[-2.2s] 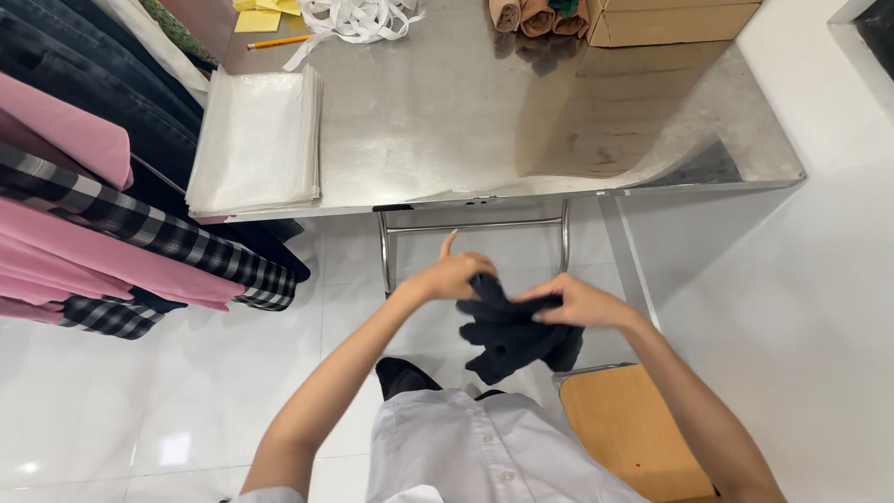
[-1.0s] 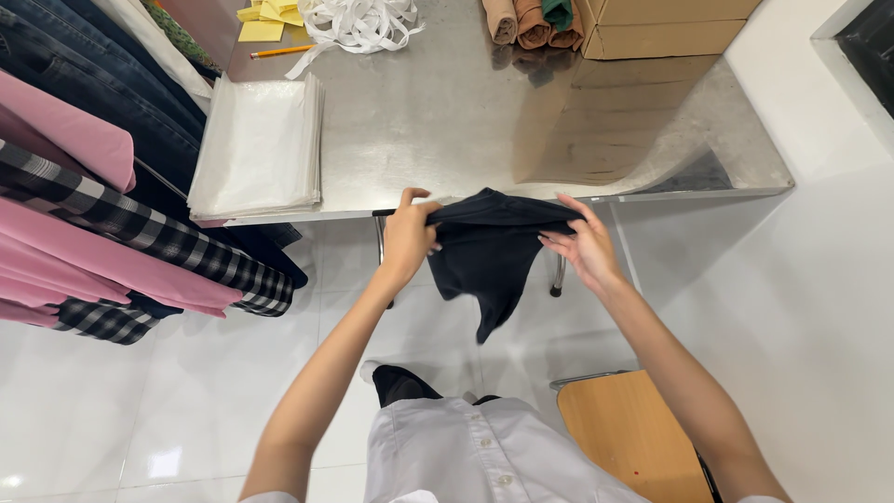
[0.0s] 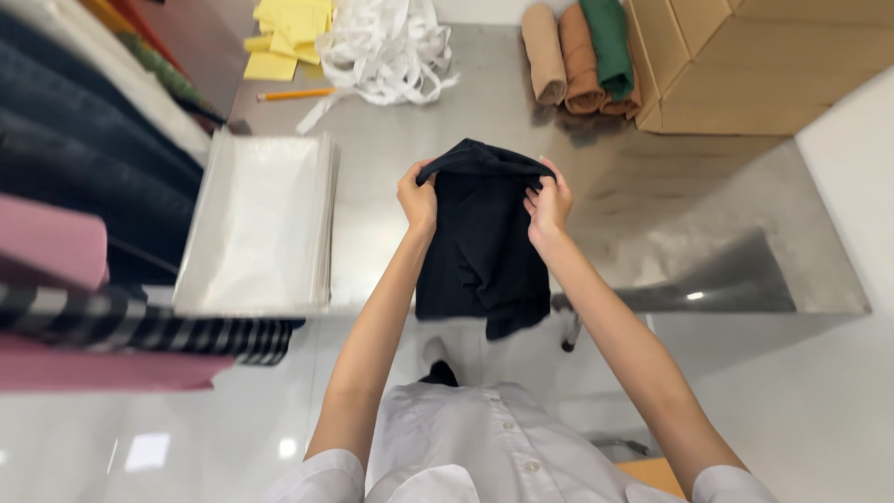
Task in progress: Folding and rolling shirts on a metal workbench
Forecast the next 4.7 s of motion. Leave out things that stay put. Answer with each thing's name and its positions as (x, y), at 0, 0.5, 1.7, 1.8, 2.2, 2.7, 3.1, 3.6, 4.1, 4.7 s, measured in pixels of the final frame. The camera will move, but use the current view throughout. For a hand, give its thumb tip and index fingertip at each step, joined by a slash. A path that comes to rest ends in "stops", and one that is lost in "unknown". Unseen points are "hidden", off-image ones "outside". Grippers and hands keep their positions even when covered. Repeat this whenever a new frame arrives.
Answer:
black shirt: (483, 238) (476, 209) (481, 227) (480, 229) (475, 233) (480, 237) (483, 242) (479, 247) (487, 230) (483, 238)
left hand: (433, 172)/(440, 160) (435, 130)/(443, 120) (453, 182)/(452, 153) (452, 181)/(454, 154) (439, 184)/(443, 174) (465, 192)/(457, 151) (466, 212)/(467, 177) (460, 191)/(476, 163) (476, 187)/(473, 149) (460, 192)/(472, 167)
right hand: (541, 172)/(546, 154) (520, 132)/(521, 116) (512, 178)/(498, 151) (510, 181)/(505, 157) (514, 178)/(505, 167) (513, 169)/(504, 167) (511, 200)/(506, 165) (505, 186)/(503, 158) (523, 176)/(510, 148) (508, 188)/(506, 160)

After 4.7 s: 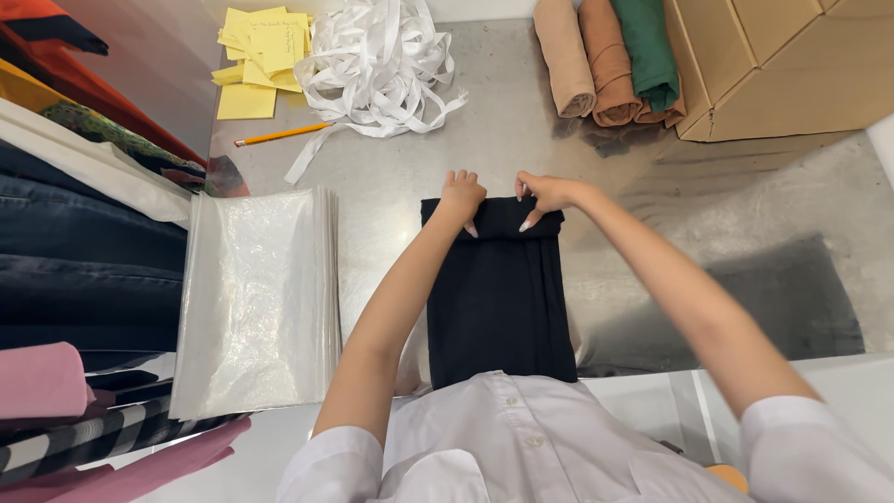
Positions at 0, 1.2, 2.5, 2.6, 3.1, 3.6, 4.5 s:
left hand: (467, 231)/(479, 198) (466, 238)/(476, 220) (466, 251)/(473, 202) (467, 241)/(476, 199) (469, 218)/(477, 203) (472, 221)/(479, 203) (475, 216)/(480, 196)
right hand: (524, 233)/(520, 197) (527, 234)/(512, 206) (517, 252)/(514, 210) (518, 248)/(515, 205) (514, 233)/(520, 193) (514, 231)/(509, 196) (520, 240)/(509, 195)

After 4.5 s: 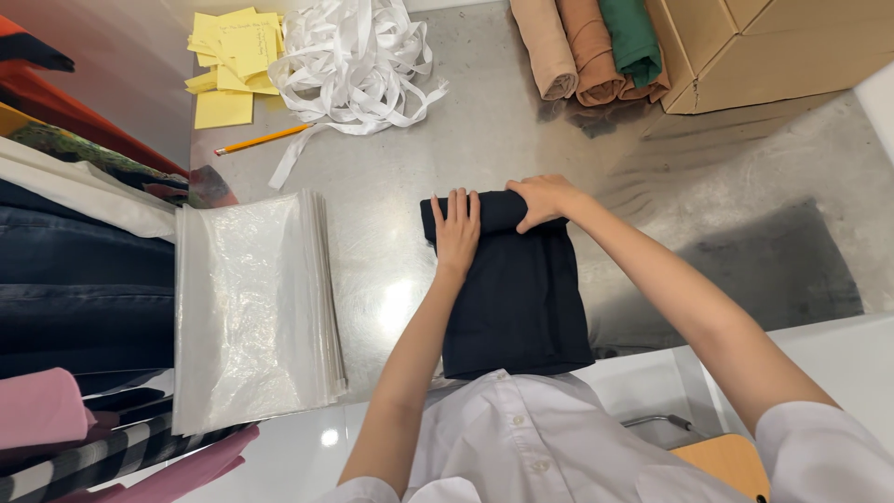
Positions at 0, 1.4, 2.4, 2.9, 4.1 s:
black shirt: (510, 282) (504, 274) (504, 270) (504, 271) (510, 261)
left hand: (469, 213)/(472, 192) (474, 224)/(468, 200) (476, 237)/(472, 202) (496, 256)/(490, 203) (495, 254)/(505, 225)
right hand: (517, 233)/(502, 189) (516, 231)/(505, 185) (535, 237)/(525, 193) (531, 235)/(529, 206) (525, 243)/(527, 218)

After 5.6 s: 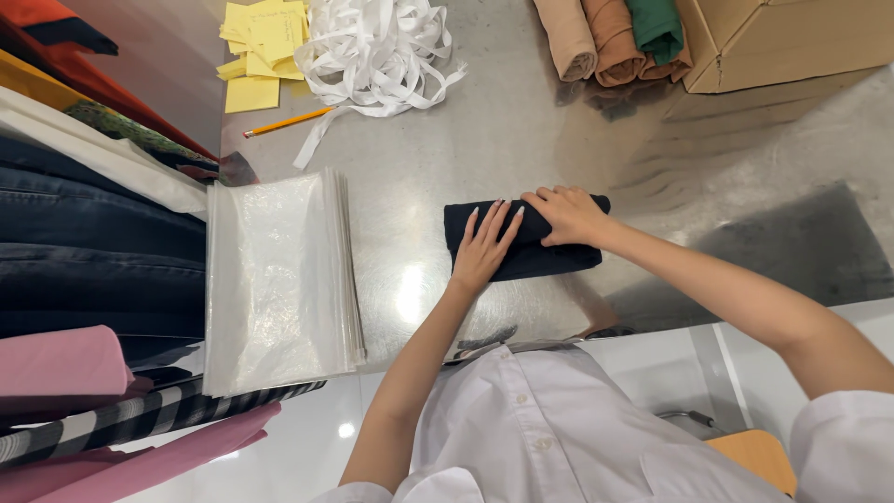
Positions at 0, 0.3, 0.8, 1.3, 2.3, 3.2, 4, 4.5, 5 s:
black shirt: (525, 235) (522, 221) (527, 222) (530, 199) (535, 191) (621, 119) (625, 144) (621, 136) (623, 77)
left hand: (501, 230)/(525, 210) (503, 245)/(511, 194) (506, 215)/(518, 200) (508, 213)/(488, 184) (570, 191)/(541, 202) (661, 95)/(629, 121) (611, 80)/(596, 99) (622, 64)/(595, 93) outside/(599, 23)
right hand: (545, 242)/(524, 197) (544, 233)/(520, 193) (549, 241)/(536, 197) (547, 228)/(549, 181) (562, 238)/(569, 189) (643, 193)/(660, 135) (663, 208)/(659, 152) (654, 201)/(660, 144) (649, 120)/(646, 105)

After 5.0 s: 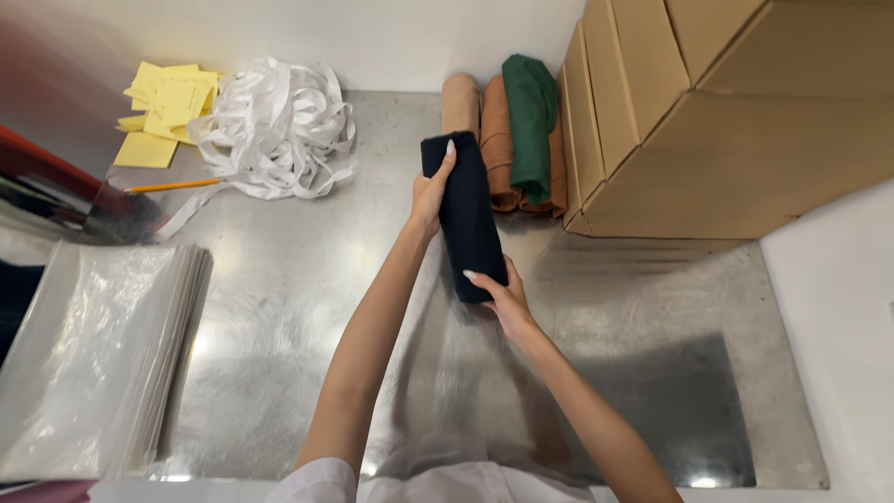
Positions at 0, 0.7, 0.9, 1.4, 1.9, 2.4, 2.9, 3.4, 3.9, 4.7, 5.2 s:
black shirt: (465, 217) (485, 113) (465, 102) (480, 116) (490, 120) stops
pink long-sleeved top with lace trim: (28, 493) (28, 493) (28, 493) (28, 493) (28, 493) (28, 493) (28, 493) (28, 493) (28, 493) (28, 493) outside
left hand: (460, 144)/(453, 160) (495, 109)/(467, 116) (481, 94)/(448, 110) (485, 102)/(462, 105) (437, 160)/(429, 159) (414, 263)/(430, 255) (128, 424)/(164, 411) outside outside outside outside
right hand: (463, 272)/(482, 248) (472, 133)/(496, 141) (462, 126)/(483, 129) (482, 134)/(500, 153) (536, 176)/(529, 183) (618, 275)/(623, 267) outside outside outside outside outside

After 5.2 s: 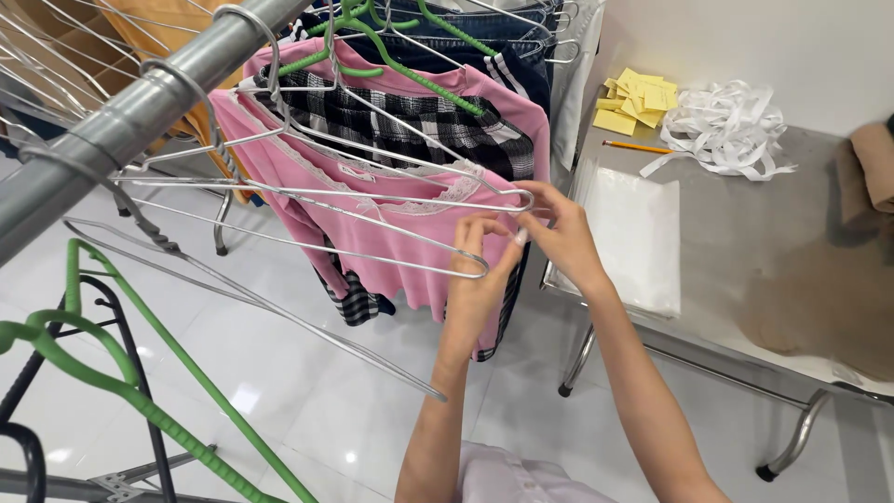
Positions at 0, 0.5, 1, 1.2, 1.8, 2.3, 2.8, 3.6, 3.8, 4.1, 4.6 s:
pink long-sleeved top with lace trim: (391, 231) (405, 237) (415, 269) (459, 301) (523, 350) (619, 390) (729, 475) outside outside outside outside
left hand: (526, 241)/(505, 240) (510, 221)/(474, 198) (503, 251)/(476, 215) (472, 249)/(436, 222) (499, 265)/(492, 261) (674, 339)/(654, 333) outside/(888, 437) outside outside outside outside
right hand: (511, 215)/(512, 185) (530, 223)/(532, 214) (520, 268)/(514, 262) (500, 268)/(497, 265) (538, 307)/(536, 307) (708, 371)/(703, 353) outside/(887, 486) outside outside outside outside

